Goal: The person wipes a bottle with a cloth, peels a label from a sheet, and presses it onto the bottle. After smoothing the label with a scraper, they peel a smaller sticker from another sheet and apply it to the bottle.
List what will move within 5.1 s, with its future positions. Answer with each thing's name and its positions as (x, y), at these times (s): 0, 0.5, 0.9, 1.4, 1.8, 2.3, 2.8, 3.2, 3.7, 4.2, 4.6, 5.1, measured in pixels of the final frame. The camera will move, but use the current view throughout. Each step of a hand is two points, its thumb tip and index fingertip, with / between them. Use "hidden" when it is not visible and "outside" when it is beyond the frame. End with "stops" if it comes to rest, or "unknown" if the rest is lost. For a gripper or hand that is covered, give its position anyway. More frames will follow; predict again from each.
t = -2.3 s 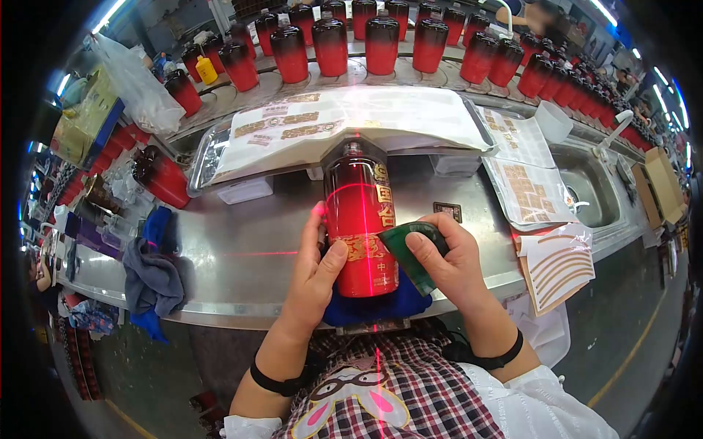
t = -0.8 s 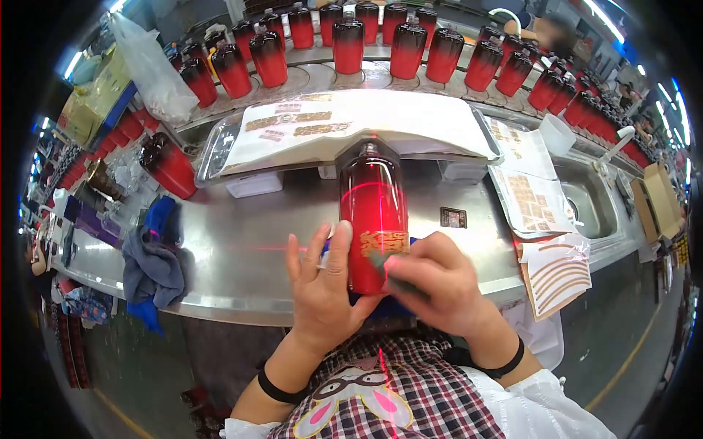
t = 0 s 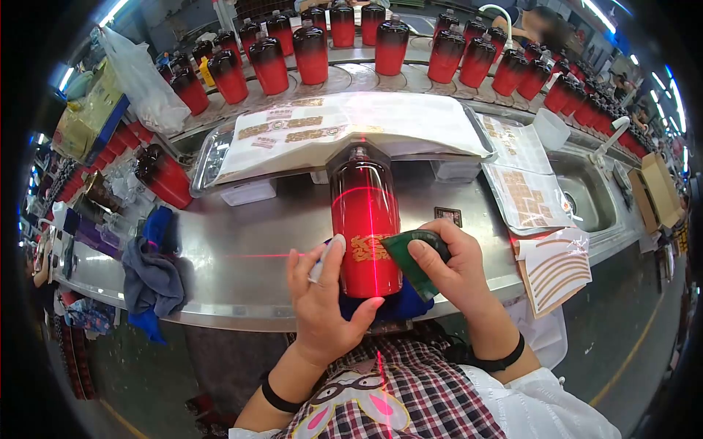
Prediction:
green scraper: (415, 257) (418, 252) (395, 254) (405, 246) (382, 270) (404, 262) (490, 233) hidden hidden hidden hidden hidden
thin curved gold sticker strip: hidden hidden hidden hidden hidden hidden hidden hidden (552, 245) (551, 232) (488, 250) (374, 304)
left hand: (377, 294)/(334, 242) (347, 240)/(334, 212) (361, 283)/(327, 228) (378, 300)/(331, 227) (377, 294)/(337, 227) (381, 294)/(332, 229) stops
right hand: (409, 246)/(415, 241) (407, 248)/(416, 233) (392, 275)/(390, 255) (386, 272)/(383, 250) (378, 274)/(379, 257) (402, 273)/(405, 255) (493, 234)/(483, 212) (551, 250)/(547, 234) (556, 257)/(559, 242) (548, 240)/(551, 234) (494, 255)/(499, 251) (388, 311)/(395, 298)

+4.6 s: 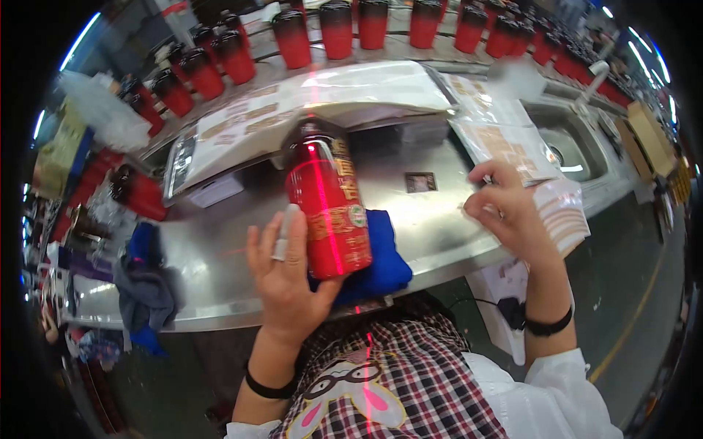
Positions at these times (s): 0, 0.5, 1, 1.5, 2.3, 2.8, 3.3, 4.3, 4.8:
thin curved gold sticker strip: (464, 211) (336, 285) (348, 276) (335, 274) (343, 271) (346, 270) stops
left hand: (344, 271)/(295, 214) (330, 288)/(320, 284) (333, 282)/(306, 236) (317, 277)/(310, 277) (315, 265)/(292, 235) (323, 265)/(293, 232) (323, 264)/(293, 230) (332, 267)/(292, 228) (331, 266)/(293, 229)
right hand: (471, 215)/(476, 211) (352, 290)/(356, 276) (367, 287)/(371, 277) (358, 276)/(364, 268) (366, 269)/(375, 262) (371, 266)/(380, 260) (372, 265)/(382, 257) (370, 266)/(380, 259) (371, 258)/(380, 260)

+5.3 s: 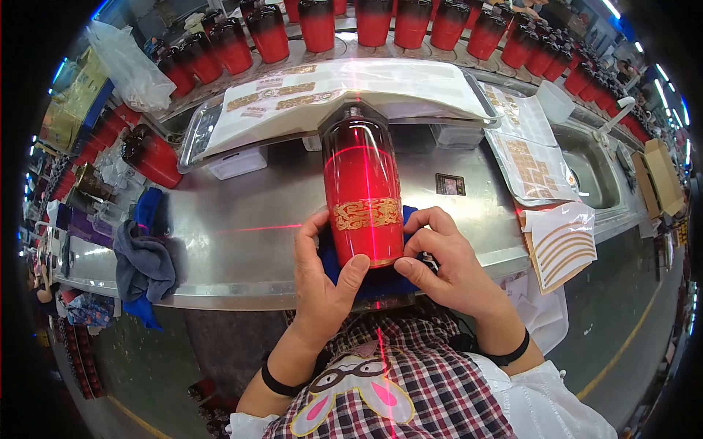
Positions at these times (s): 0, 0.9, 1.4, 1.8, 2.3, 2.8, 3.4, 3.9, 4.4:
thin curved gold sticker strip: (382, 262) (391, 260) (400, 259) stops
left hand: (366, 257)/(326, 213) (366, 293)/(374, 295) (372, 281)/(386, 287) (369, 285)/(381, 290) (366, 285)/(377, 290) (368, 280)/(377, 284) (356, 279)/(367, 293) (365, 281)/(380, 284) (370, 281)/(383, 285)
right hand: (396, 267)/(412, 260) (409, 265)/(414, 258) (415, 265)/(419, 259) (419, 261)/(421, 256) (422, 261)/(425, 254) (433, 268)/(435, 261) (437, 261)/(439, 257) (422, 255)/(426, 253) (420, 258)/(426, 253)

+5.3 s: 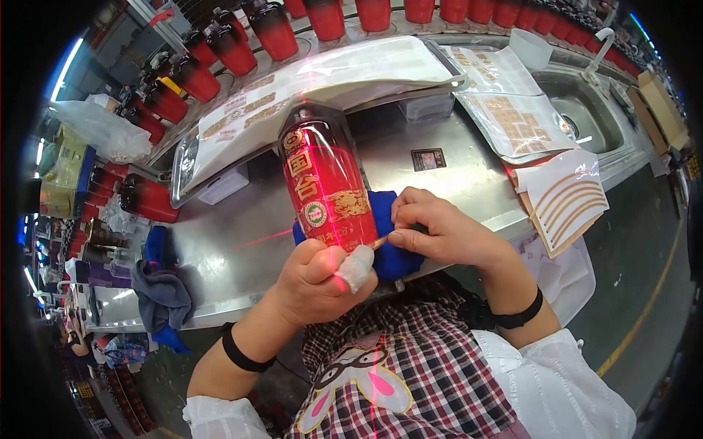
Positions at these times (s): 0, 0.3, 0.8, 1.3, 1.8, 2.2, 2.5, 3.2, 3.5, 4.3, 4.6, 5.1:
thin curved gold sticker strip: (379, 243) (378, 243) (381, 241) (369, 248) (374, 245) (366, 249) (379, 243) stops
left hand: (351, 273)/(366, 278) (353, 274)/(364, 276) (355, 269)/(367, 273) (341, 262)/(340, 258) (332, 260)/(315, 217) (341, 272)/(348, 269) (350, 283)/(362, 282) (352, 273)/(361, 275) (357, 272)/(367, 272) (349, 273)/(361, 278) (352, 276)/(359, 282) (352, 270)/(361, 272)
right hand: (393, 245)/(401, 237) (393, 244)/(401, 236) (393, 245)/(401, 237) (399, 250)/(408, 242) (413, 235)/(422, 231) (385, 254)/(384, 229) (389, 261)/(398, 244) (390, 260)/(400, 243) (389, 258)/(401, 242) (391, 250)/(399, 239) stops

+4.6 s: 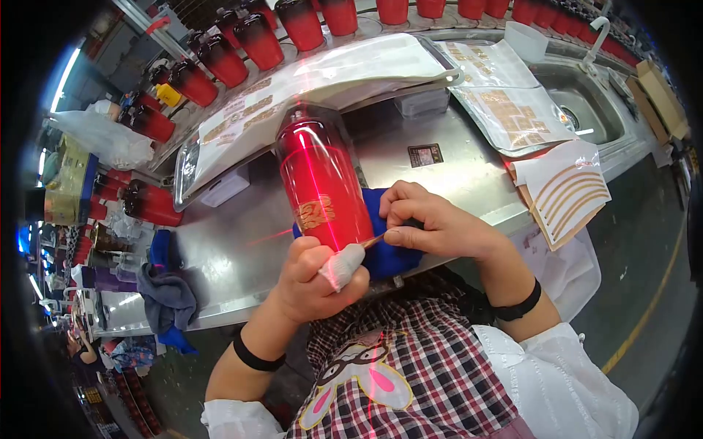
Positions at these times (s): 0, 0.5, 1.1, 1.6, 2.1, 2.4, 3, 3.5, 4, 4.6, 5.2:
thin curved gold sticker strip: (373, 240) (374, 241) (376, 238) (368, 243) (376, 240) (377, 240) (376, 238) (380, 237) (371, 242) (359, 248) (361, 247)
left hand: (350, 273)/(358, 278) (351, 266)/(359, 269) (356, 266)/(365, 269) (337, 273)/(346, 280) (349, 267)/(360, 270) (347, 269)/(358, 269) (351, 268)/(361, 272) (355, 268)/(365, 270) (353, 268)/(371, 261) (348, 250)/(307, 198) (341, 244)/(303, 196)

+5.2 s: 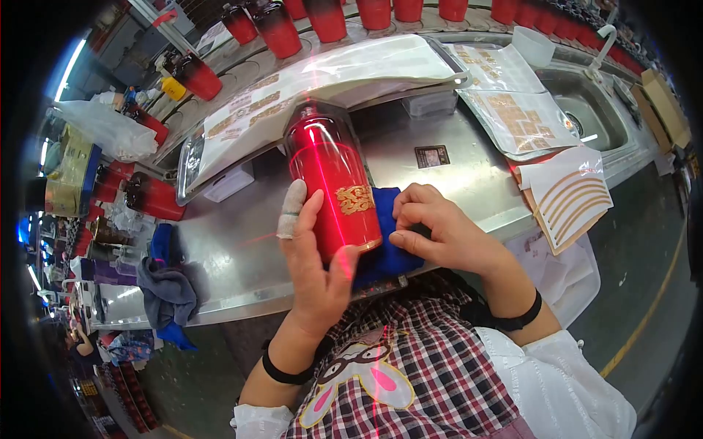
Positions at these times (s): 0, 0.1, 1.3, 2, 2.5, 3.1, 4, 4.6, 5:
green scraper: hidden hidden hidden hidden hidden hidden (433, 202) (449, 207) (424, 228)
thin curved gold sticker strip: (369, 246) (354, 252) (366, 247) (350, 252) (351, 252) (357, 249) hidden hidden hidden
left hand: (348, 242)/(311, 193) (335, 245)/(303, 195) (353, 241)/(294, 191) (320, 247)/(290, 203) (344, 293)/(316, 256) (335, 248)/(294, 204) (365, 263)/(383, 247) (355, 267)/(366, 248) (352, 261)/(368, 239)
right hand: (395, 244)/(405, 234) (389, 248)/(402, 236) (382, 253)/(396, 237) (378, 251)/(392, 235) (375, 259)/(392, 239) (374, 259)/(393, 239) (419, 210)/(411, 177) (442, 189)/(446, 177) (417, 213)/(420, 198)

